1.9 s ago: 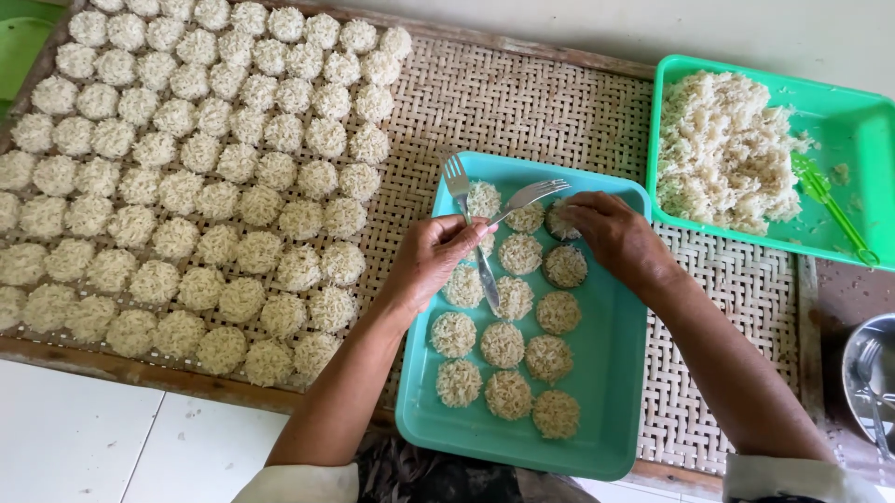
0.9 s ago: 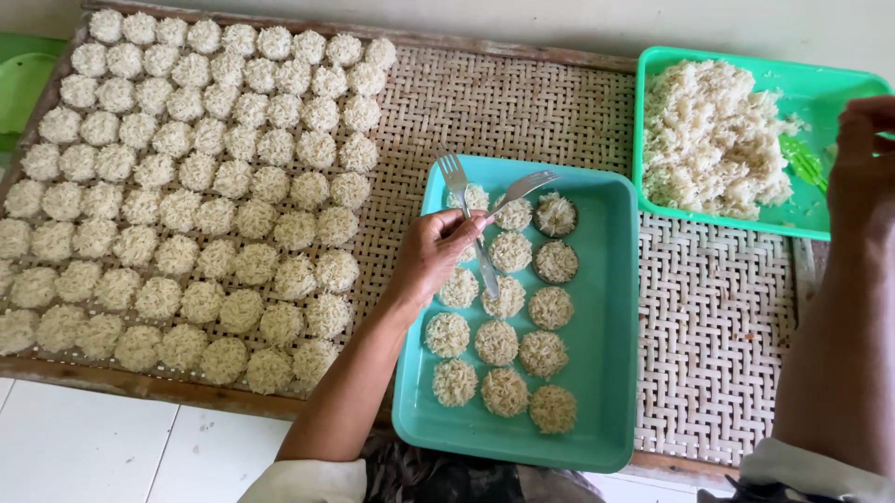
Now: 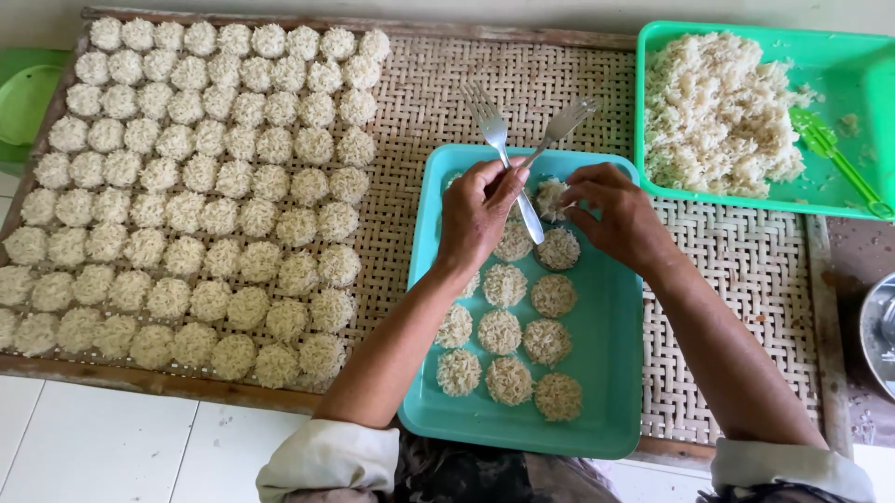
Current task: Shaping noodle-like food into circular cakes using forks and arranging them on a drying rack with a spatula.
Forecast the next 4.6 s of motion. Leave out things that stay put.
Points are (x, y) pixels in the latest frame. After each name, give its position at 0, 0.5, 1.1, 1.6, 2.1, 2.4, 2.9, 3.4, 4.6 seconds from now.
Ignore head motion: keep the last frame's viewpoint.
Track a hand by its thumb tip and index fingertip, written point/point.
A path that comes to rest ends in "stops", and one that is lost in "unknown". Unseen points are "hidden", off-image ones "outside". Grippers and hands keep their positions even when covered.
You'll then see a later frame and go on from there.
metal fork: (508, 165) (497, 171) (554, 155) (679, 186) (637, 193) (629, 204) (624, 200) (629, 194) (624, 178)
metal fork: (536, 154) (523, 162) (574, 138) (494, 199) (503, 213) (506, 212) (504, 216) (506, 214) (483, 212)
left hand: (524, 170)/(522, 164) (514, 178)/(512, 171) (559, 162)/(561, 152) (489, 204)/(490, 193) (496, 221)/(495, 209) (491, 223)/(492, 215) (495, 227)/(495, 219) (496, 224)/(498, 215) (479, 221)/(477, 210)
right hand: (569, 209)/(563, 206) (565, 201)/(590, 214) (625, 184)/(613, 181) (707, 182)/(726, 174) (676, 195)/(684, 179) (663, 207)/(666, 196) (659, 201)/(667, 194) (666, 198)/(668, 189) (661, 171)/(664, 168)

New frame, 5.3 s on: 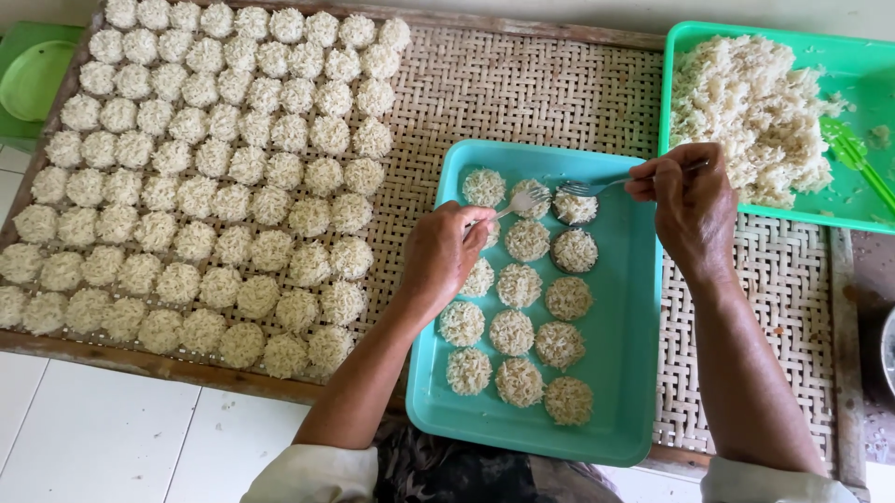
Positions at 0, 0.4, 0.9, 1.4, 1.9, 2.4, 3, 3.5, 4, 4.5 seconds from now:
metal fork: (632, 179) (624, 181) (629, 197) (639, 208) (635, 206) (631, 210) (650, 207) (637, 210) (664, 202) (646, 202)
metal fork: (495, 217) (495, 217) (494, 216) (495, 219) (493, 220) (491, 220) (509, 222) (512, 225) (518, 223) (513, 217)
left hand: (485, 226)/(487, 214) (485, 227)/(486, 215) (486, 224)/(485, 215) (489, 226)/(487, 218) (486, 229)/(483, 219) (483, 228)/(482, 221) (504, 230)/(502, 223) (504, 233)/(504, 227) (509, 230)/(510, 223) (504, 227)/(504, 216)
right hand: (671, 163)/(671, 163) (655, 168)/(650, 167) (662, 183)/(656, 182) (678, 203)/(674, 201) (671, 202)/(674, 199) (659, 206)/(664, 203) (690, 202)/(695, 200) (672, 208)/(679, 205) (702, 195)/(706, 197) (683, 200)/(683, 198)

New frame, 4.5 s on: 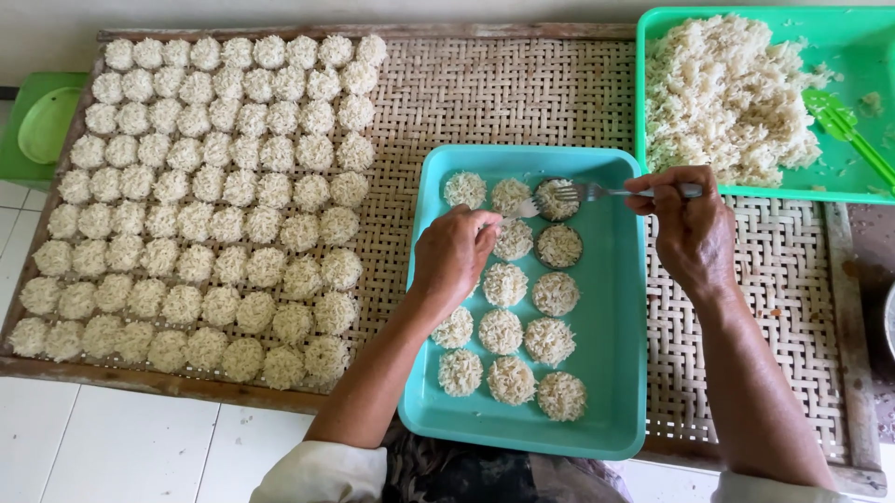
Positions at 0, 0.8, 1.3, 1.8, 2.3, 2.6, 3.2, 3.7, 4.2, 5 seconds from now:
metal fork: (626, 193) (643, 200) (617, 203) (597, 183) (608, 197) (612, 204) (596, 197) (625, 198) (646, 202) (631, 183)
metal fork: (499, 219) (504, 223) (494, 221) (480, 221) (481, 224) (484, 224) (482, 223) (492, 225) (505, 227) (498, 217)
left hand: (492, 230)/(491, 219) (498, 231)/(499, 228) (488, 232)/(486, 223) (467, 230)/(473, 223) (474, 230)/(473, 222) (476, 232)/(475, 224) (468, 229)/(474, 220) (484, 233)/(482, 226) (499, 236)/(500, 228) (493, 228)/(491, 218)
right hand: (662, 187)/(662, 186) (682, 197)/(685, 192) (647, 198)/(648, 196) (624, 171)/(616, 174) (644, 190)/(637, 187) (640, 197)/(637, 196) (621, 192)/(613, 194) (665, 197)/(655, 196) (689, 196)/(694, 193) (669, 178)/(673, 173)

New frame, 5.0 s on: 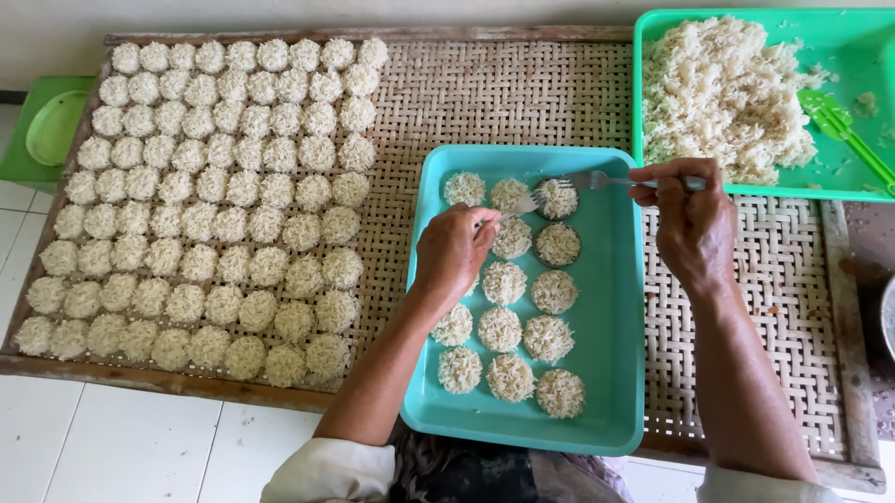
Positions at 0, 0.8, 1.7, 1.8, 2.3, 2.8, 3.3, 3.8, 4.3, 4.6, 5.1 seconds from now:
metal fork: (629, 182) (594, 188) (597, 198) (593, 200) (584, 176) (585, 186) (585, 187) (585, 191) (594, 200) stops
metal fork: (498, 215) (496, 215) (494, 216) (493, 216) (493, 218) (494, 217) (493, 219) (493, 217) (482, 210) stops
left hand: (493, 226)/(491, 216) (488, 227)/(492, 220) (487, 228)/(489, 219) (487, 227)/(488, 220) (485, 227)/(488, 220) (485, 229)/(488, 221) (486, 229)/(489, 222) (487, 230)/(488, 223) (472, 219)/(478, 212) (469, 220)/(473, 214) (468, 224)/(472, 217)
right hand: (666, 177)/(670, 171) (622, 185)/(616, 185) (628, 201)/(621, 199) (620, 200)/(612, 199) (606, 164)/(595, 168) (604, 178)/(595, 181) (607, 182)/(599, 184) (601, 188)/(597, 190) (618, 200)/(611, 200) (632, 197)/(623, 197) (624, 197)/(616, 198)

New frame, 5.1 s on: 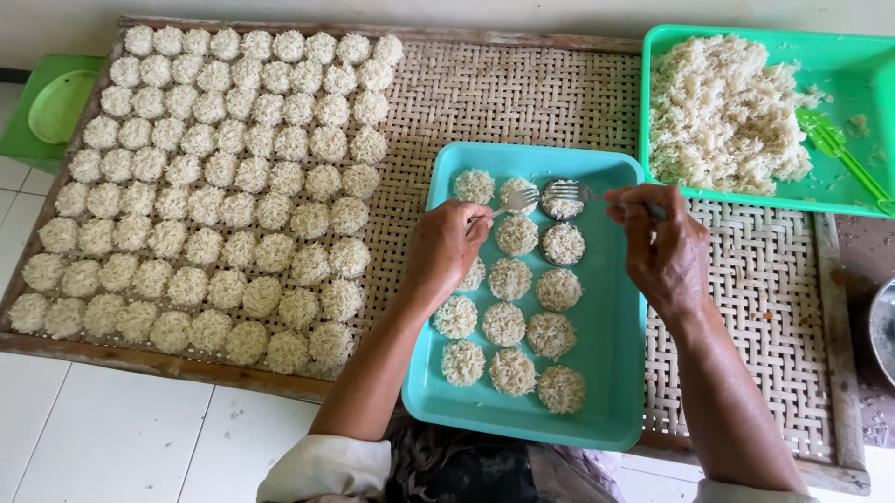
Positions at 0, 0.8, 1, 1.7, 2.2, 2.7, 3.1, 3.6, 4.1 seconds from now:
metal fork: (607, 198) (771, 277) (799, 323) (765, 316) stops
metal fork: (494, 212) (624, 253) (646, 267) (733, 255) (726, 173) (717, 175) (716, 161) (702, 160) (713, 175)
green plastic spatula: (842, 152) (842, 152) (842, 152) (842, 152) (842, 152) outside (868, 118) outside outside
left hand: (481, 220)/(485, 215) (620, 261)/(613, 242) (638, 275)/(621, 272) (693, 290)/(743, 252) (708, 203)/(724, 160) (700, 207)/(714, 156) (681, 193)/(701, 140) (685, 183)/(690, 159) (694, 217)/(672, 232)
right hand: (635, 200)/(628, 201) (772, 309)/(761, 286) (817, 347)/(808, 314) outside outside outside (863, 173)/(827, 161) outside (857, 230)/(836, 204)

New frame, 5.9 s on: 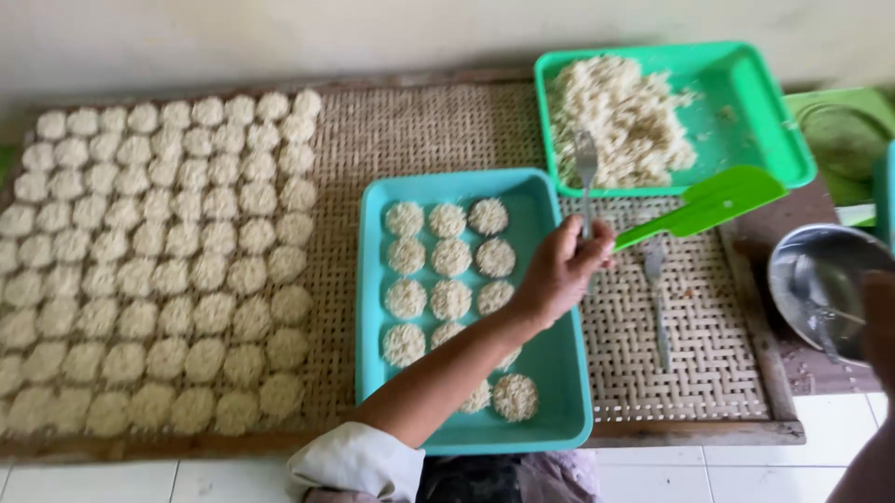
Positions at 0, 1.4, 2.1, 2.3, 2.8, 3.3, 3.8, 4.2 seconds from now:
metal fork: (586, 203) (431, 300) (426, 306) (432, 296) (441, 285) (407, 299) stops
green plastic spatula: (685, 214) (487, 273) (500, 272) (503, 250) (409, 305) (385, 322) stops
left hand: (613, 242)/(611, 243) (416, 319)/(427, 302) (411, 325)/(424, 306) (421, 316)/(431, 298) (436, 302)/(445, 306) (400, 318)/(414, 306) stops

